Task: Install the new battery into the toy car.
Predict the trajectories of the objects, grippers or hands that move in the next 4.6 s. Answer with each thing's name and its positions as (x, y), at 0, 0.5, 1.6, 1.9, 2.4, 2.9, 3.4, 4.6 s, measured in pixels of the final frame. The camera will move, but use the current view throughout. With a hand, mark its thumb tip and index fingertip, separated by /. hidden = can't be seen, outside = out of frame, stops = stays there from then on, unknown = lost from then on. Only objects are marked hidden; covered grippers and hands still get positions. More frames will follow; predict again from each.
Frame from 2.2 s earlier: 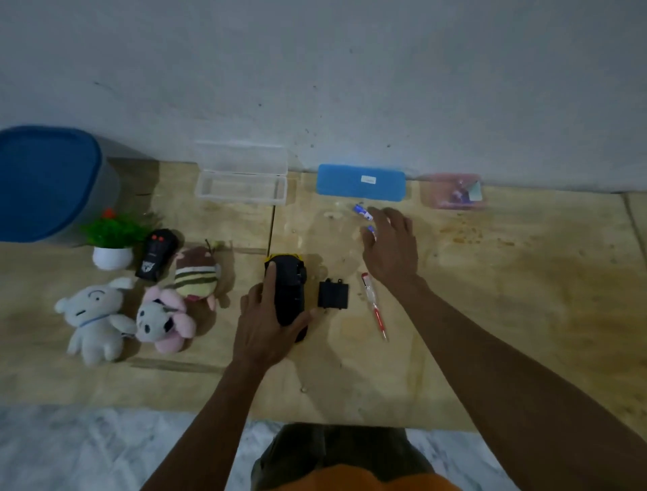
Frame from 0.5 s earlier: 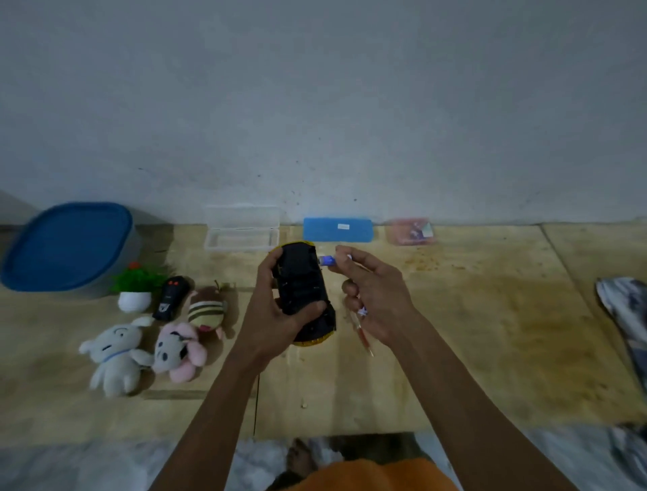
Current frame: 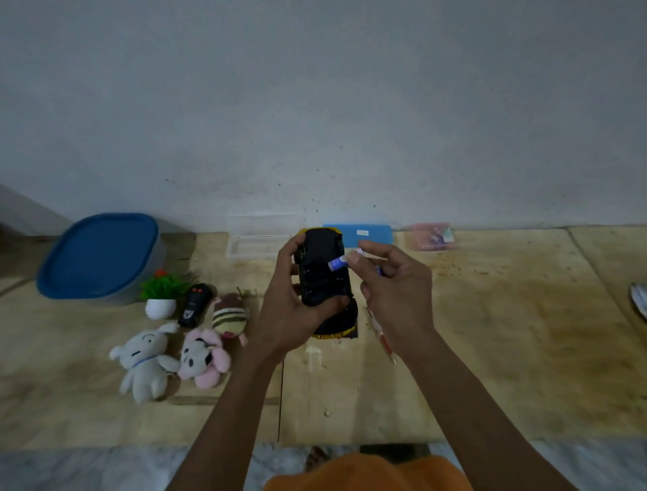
yellow toy car with black underside: (326, 282) (323, 280) (304, 310) (308, 307) (311, 308) (309, 311) (308, 313) (308, 318)
blue and white battery: (344, 261) (321, 266) (303, 297) (306, 295) (308, 295) (303, 297) (298, 300) (304, 306)
blue and white battery: hidden hidden (346, 293) (336, 287) (325, 275) (297, 304) (298, 309) (304, 315)
blue and white battery: hidden (369, 273) (371, 309) (365, 297) (355, 277) hidden hidden (317, 309)
left hand: (345, 302)/(312, 236) (343, 299)/(311, 234) (325, 328)/(293, 266) (328, 327)/(297, 263) (329, 327)/(297, 263) (326, 334)/(296, 265) (324, 337)/(298, 267) (324, 350)/(297, 275)
right hand: (354, 254)/(358, 246) (330, 259)/(340, 262) (341, 280)/(336, 281) (338, 284)/(338, 282) (315, 278)/(322, 261) (297, 309)/(289, 295) (297, 308)/(296, 308) (323, 309)/(318, 298)

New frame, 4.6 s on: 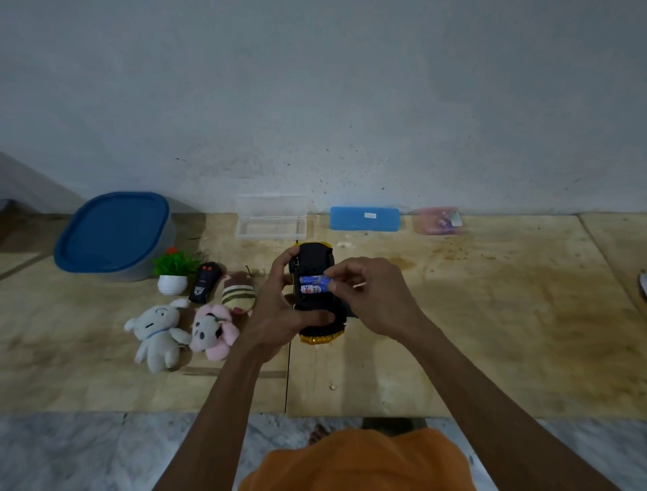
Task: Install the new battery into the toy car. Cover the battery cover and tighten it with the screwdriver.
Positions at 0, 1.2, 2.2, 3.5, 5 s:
yellow toy car with black underside: (316, 292) (314, 289) (330, 319) (318, 317) (319, 313)
blue and white battery: (313, 279) (312, 277) (326, 308) (316, 306) hidden
blue and white battery: (313, 289) (310, 286) (327, 317) (318, 314) hidden
blue and white battery: (326, 282) (311, 296) (330, 326) (319, 321) hidden
black battery cover: hidden hidden hidden (350, 276) (319, 313)
left hand: (332, 322)/(307, 250) (329, 325)/(304, 249) (342, 348)/(323, 283) (332, 343)/(310, 284) (331, 347)/(311, 273)
right hand: (331, 282)/(327, 272) (321, 289)/(324, 276) (333, 311)/(334, 301) (360, 267)/(362, 269) (322, 292)/(326, 284)

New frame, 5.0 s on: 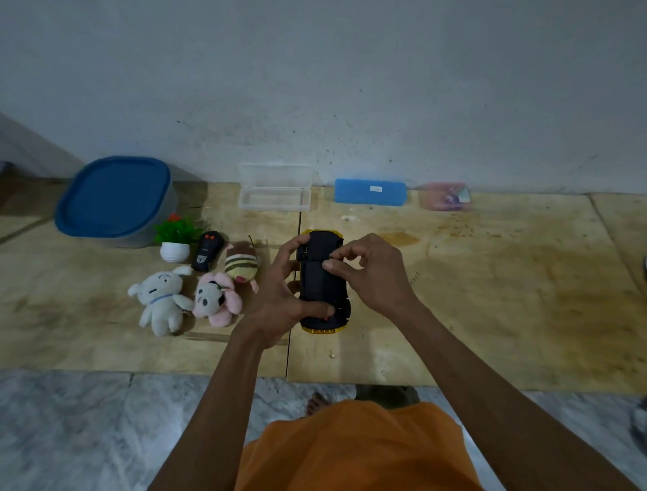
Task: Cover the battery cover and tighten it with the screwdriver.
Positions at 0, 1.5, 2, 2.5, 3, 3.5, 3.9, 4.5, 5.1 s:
yellow toy car with black underside: (322, 281) (322, 275) (321, 279) (316, 272) (320, 271) (345, 269) (345, 266) (342, 272) (327, 273)
black battery cover: (323, 280) (322, 273) (320, 277) (316, 271) (320, 268) (346, 267) (345, 265) (342, 270) (328, 271)
red and clear screwdriver: hidden hidden hidden hidden hidden hidden (386, 268) (384, 275) (350, 260)
left hand: (334, 314)/(315, 241) (331, 304)/(312, 235) (326, 305)/(311, 240) (312, 265)/(307, 230) (316, 259)/(310, 229) (345, 256)/(339, 231) (345, 256)/(342, 234) (339, 262)/(334, 241) (326, 261)/(321, 236)
right hand: (326, 261)/(331, 253) (320, 269)/(328, 245) (323, 267)/(326, 251) (326, 256)/(329, 250) (324, 249)/(340, 242) (355, 246)/(366, 242) (378, 260)/(380, 258) (384, 268)/(390, 249) (334, 253)/(332, 249)

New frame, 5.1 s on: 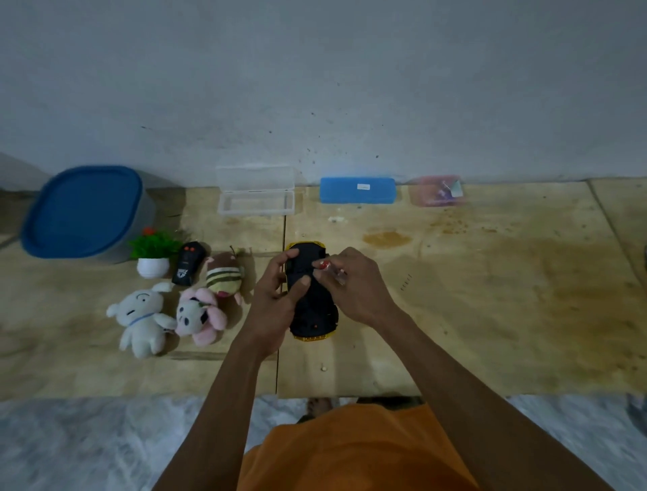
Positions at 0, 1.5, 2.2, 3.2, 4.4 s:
yellow toy car with black underside: (310, 291) (289, 293) (288, 291) (286, 292) (292, 295)
black battery cover: (311, 289) (314, 260) (290, 283) (287, 290) (293, 291)
red and clear screwdriver: (336, 272) (345, 243) (319, 259) (316, 270) (316, 243)
left hand: (308, 277)/(302, 251) (300, 294)/(278, 253) (307, 325)/(279, 250) (289, 289)/(272, 250) (292, 291)/(280, 250)
right hand: (317, 269)/(316, 262) (324, 243)/(321, 239) (293, 266)/(295, 259) (289, 283)/(300, 269) (309, 235)/(318, 209)

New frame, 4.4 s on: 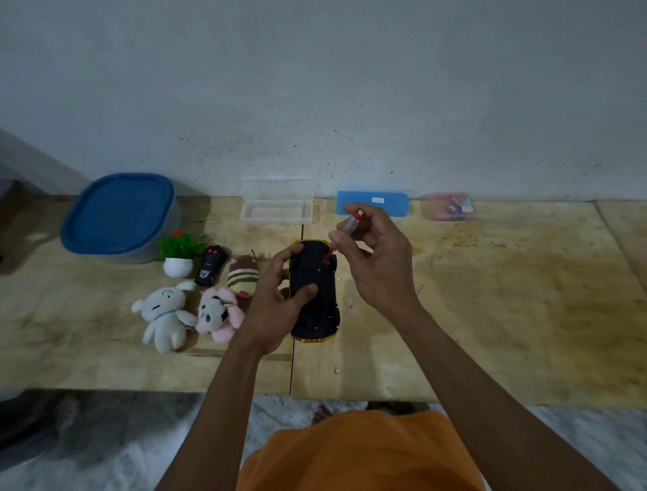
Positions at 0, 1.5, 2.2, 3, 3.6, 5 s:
red and clear screwdriver: (342, 238) (334, 238) (331, 232) (331, 235) (330, 239) (354, 227)
right hand: (335, 231)/(345, 208) (332, 229)/(333, 192) (331, 224)/(334, 190) (330, 226)/(331, 192) (330, 234)/(325, 205) (359, 217)/(366, 185)

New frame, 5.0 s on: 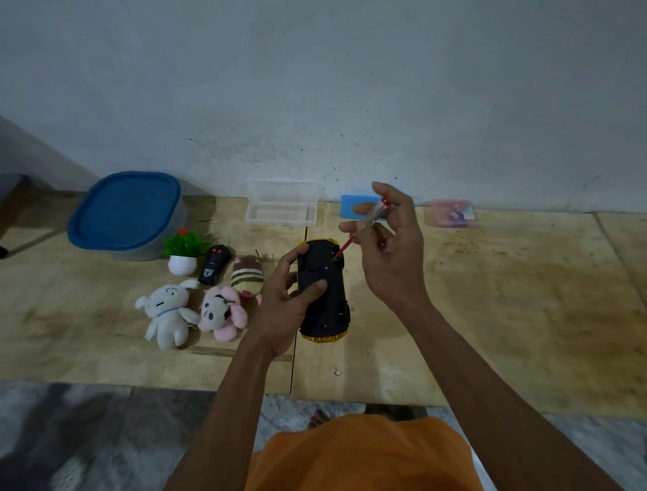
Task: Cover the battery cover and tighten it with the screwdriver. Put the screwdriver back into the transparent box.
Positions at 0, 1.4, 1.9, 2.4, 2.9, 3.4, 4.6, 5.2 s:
yellow toy car with black underside: (322, 291) (336, 276) (355, 282) (357, 287) (349, 289) stops
red and clear screwdriver: (361, 229) (450, 269) (451, 267) (436, 264) (362, 232) (273, 203) hidden hidden
left hand: (323, 284)/(311, 248) (349, 271)/(332, 248) (368, 282)/(358, 255) (375, 287)/(361, 264) (318, 242)/(303, 229) (257, 215)/(247, 203) (259, 222)/(251, 197) (262, 208)/(262, 205)
right hand: (366, 220)/(373, 189) (449, 252)/(459, 234) (449, 252)/(456, 234) (434, 249)/(437, 230) (356, 228)/(364, 212) (282, 205)/(277, 198) (292, 224)/(290, 211) (297, 211)/(298, 204)

